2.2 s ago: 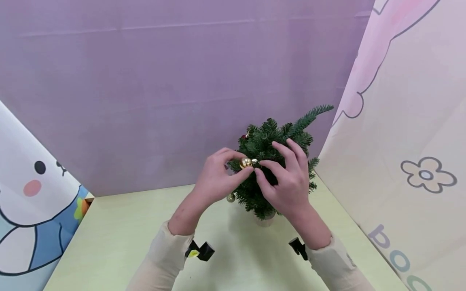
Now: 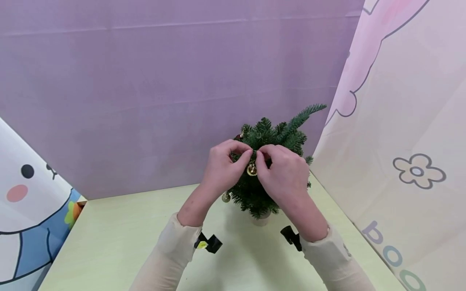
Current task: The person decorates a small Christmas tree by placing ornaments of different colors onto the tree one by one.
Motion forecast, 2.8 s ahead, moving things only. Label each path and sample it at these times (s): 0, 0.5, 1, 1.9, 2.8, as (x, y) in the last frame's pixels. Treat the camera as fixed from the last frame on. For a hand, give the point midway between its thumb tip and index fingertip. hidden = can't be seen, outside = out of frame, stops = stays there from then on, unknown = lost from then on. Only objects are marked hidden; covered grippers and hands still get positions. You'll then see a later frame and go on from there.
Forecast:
left hand: (251, 152) (250, 158) (249, 163) (201, 190) (175, 219)

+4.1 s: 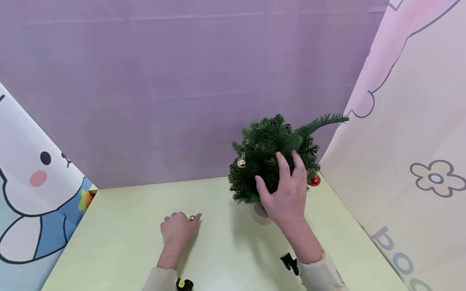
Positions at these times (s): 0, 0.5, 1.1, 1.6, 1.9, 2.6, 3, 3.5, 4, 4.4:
gold ball ornament: (192, 217) (188, 216) (175, 217) (176, 219) (178, 214) (185, 207) (195, 197) (216, 187) (232, 178) (245, 176)
left hand: (190, 223) (185, 221) (175, 221) (176, 220) (179, 215) (188, 206) (197, 198) (218, 188) (235, 180) (248, 177)
right hand: (267, 166) (267, 165) (270, 165) (277, 167) (281, 169) (285, 175) (278, 176) (279, 170) (268, 172) (266, 171)

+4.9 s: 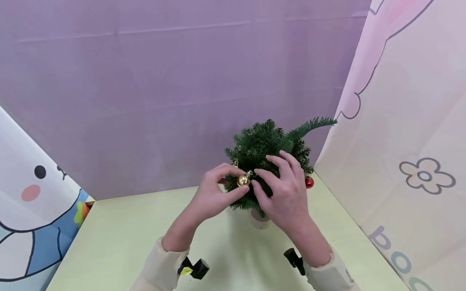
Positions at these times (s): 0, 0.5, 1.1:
gold ball ornament: hidden (246, 184) (250, 197)

